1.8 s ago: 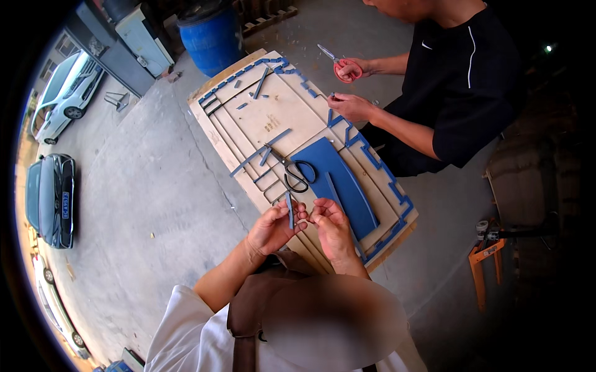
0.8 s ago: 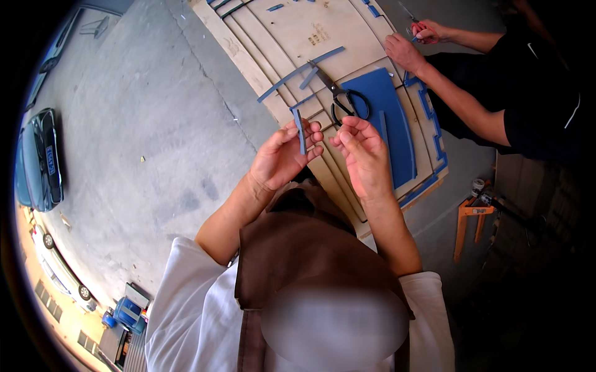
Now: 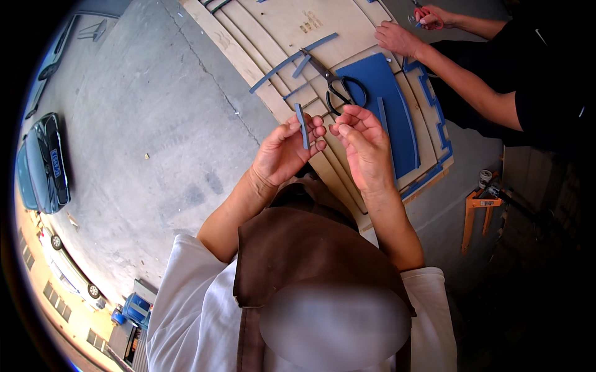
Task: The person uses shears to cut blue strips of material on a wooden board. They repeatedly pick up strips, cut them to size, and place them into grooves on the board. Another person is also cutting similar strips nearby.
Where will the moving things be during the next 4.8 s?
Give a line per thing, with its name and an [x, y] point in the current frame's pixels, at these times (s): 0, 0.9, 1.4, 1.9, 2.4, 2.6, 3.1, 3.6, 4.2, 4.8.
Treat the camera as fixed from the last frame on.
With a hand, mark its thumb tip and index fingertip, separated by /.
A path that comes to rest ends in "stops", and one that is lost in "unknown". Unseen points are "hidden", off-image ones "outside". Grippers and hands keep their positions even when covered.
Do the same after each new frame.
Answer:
short blue strip: [303, 126] [283, 129] [269, 115] [279, 95] [335, 132] [375, 162] [386, 187] [303, 144] [302, 110] [308, 102]
large black-handled shears: [334, 82] [334, 82] [333, 82] [342, 87] [347, 176] [382, 198] [398, 221] [386, 151] [372, 146] [379, 143]
left hand: [296, 120]/[307, 119] [274, 125]/[284, 123] [261, 113]/[268, 110] [271, 90]/[279, 91] [327, 127]/[340, 125] [371, 158]/[384, 158] [382, 183]/[394, 181] [299, 147]/[301, 143] [298, 115]/[299, 109] [301, 105]/[304, 99]
right hand: [342, 127]/[346, 108] [340, 134]/[336, 125] [346, 104]/[355, 94] [349, 107]/[352, 104] [374, 191]/[356, 184] [351, 219]/[385, 174] [370, 214]/[397, 195] [373, 145]/[375, 136] [353, 139]/[359, 131] [356, 137]/[360, 127]

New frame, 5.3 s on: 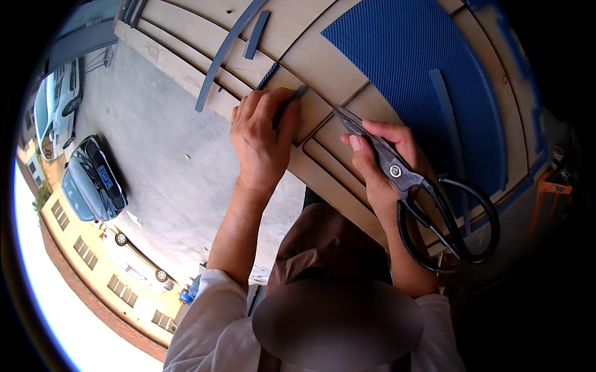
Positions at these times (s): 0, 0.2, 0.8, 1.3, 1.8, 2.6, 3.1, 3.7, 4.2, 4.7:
large black-handled shears: [408, 183] [384, 174] [368, 166] [371, 171] [365, 168] [342, 186] [330, 184] [328, 195] [326, 183] [322, 182]
left hand: [293, 105]/[289, 98] [293, 105]/[289, 96] [292, 105]/[289, 96] [291, 105]/[287, 97] [292, 107]/[288, 98] [284, 107]/[287, 96] [286, 106]/[286, 97] [286, 107]/[286, 97] [290, 94]/[288, 86] [289, 93]/[289, 86]
right hand: [350, 141]/[365, 125] [326, 132]/[344, 116] [317, 124]/[332, 107] [311, 133]/[337, 112] [310, 126]/[333, 110] [301, 137]/[325, 124] [293, 134]/[316, 125] [299, 138]/[319, 131] [301, 129]/[321, 122] [296, 127]/[315, 121]

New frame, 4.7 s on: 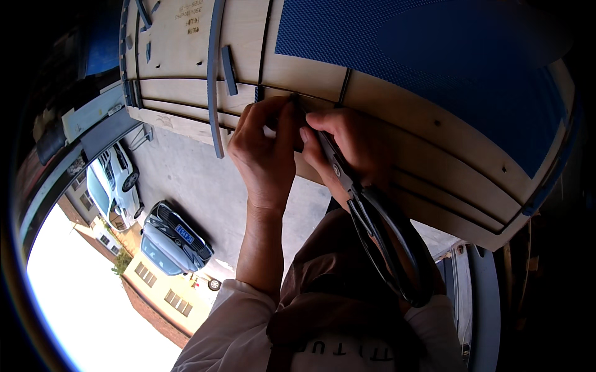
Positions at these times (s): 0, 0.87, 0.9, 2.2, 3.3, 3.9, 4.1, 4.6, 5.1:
large black-handled shears: [351, 188] [345, 197] [341, 197] [340, 212] [330, 216] [323, 217] [322, 216] [321, 218] [306, 215]
left hand: [287, 108]/[284, 102] [286, 116]/[284, 100] [286, 116]/[284, 101] [280, 131]/[277, 115] [280, 131]/[280, 114] [278, 131]/[279, 114] [280, 132]/[281, 114] [276, 136]/[279, 117] [279, 137]/[281, 116]
right hand: [303, 139]/[314, 124] [300, 147]/[313, 136] [298, 147]/[311, 135] [303, 163]/[315, 156] [296, 162]/[308, 156] [296, 163]/[309, 160] [296, 162]/[309, 161] [298, 170]/[307, 166] [290, 170]/[295, 165]

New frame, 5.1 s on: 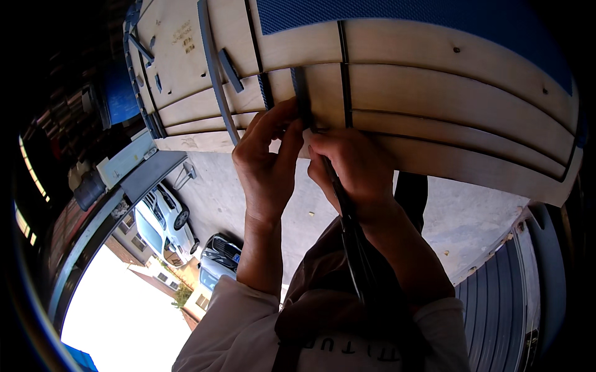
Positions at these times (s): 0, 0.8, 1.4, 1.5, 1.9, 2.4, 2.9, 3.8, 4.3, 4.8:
short blue strip: [301, 94] [300, 93] [305, 86] [305, 85] [315, 76] [316, 86] [317, 77] [322, 73] [316, 80] [317, 80]
large black-handled shears: [342, 201] [350, 204] [368, 186] [372, 189] [420, 201] [439, 37] outside outside outside outside
left hand: [296, 124]/[292, 101] [296, 123]/[290, 99] [301, 118]/[299, 95] [302, 118]/[300, 96] [317, 111]/[311, 91] [330, 119]/[314, 105] [337, 101]/[308, 87] [341, 95]/[313, 82] [338, 101]/[309, 93] [334, 104]/[314, 90]
right hand: [314, 155]/[315, 144] [317, 158]/[322, 148] [328, 147]/[334, 137] [332, 148]/[335, 139] [359, 164]/[365, 154] [358, 82]/[352, 63] [296, 39]/[293, 29] [297, 49]/[295, 39] [282, 42]/[281, 30] [284, 48]/[286, 36]

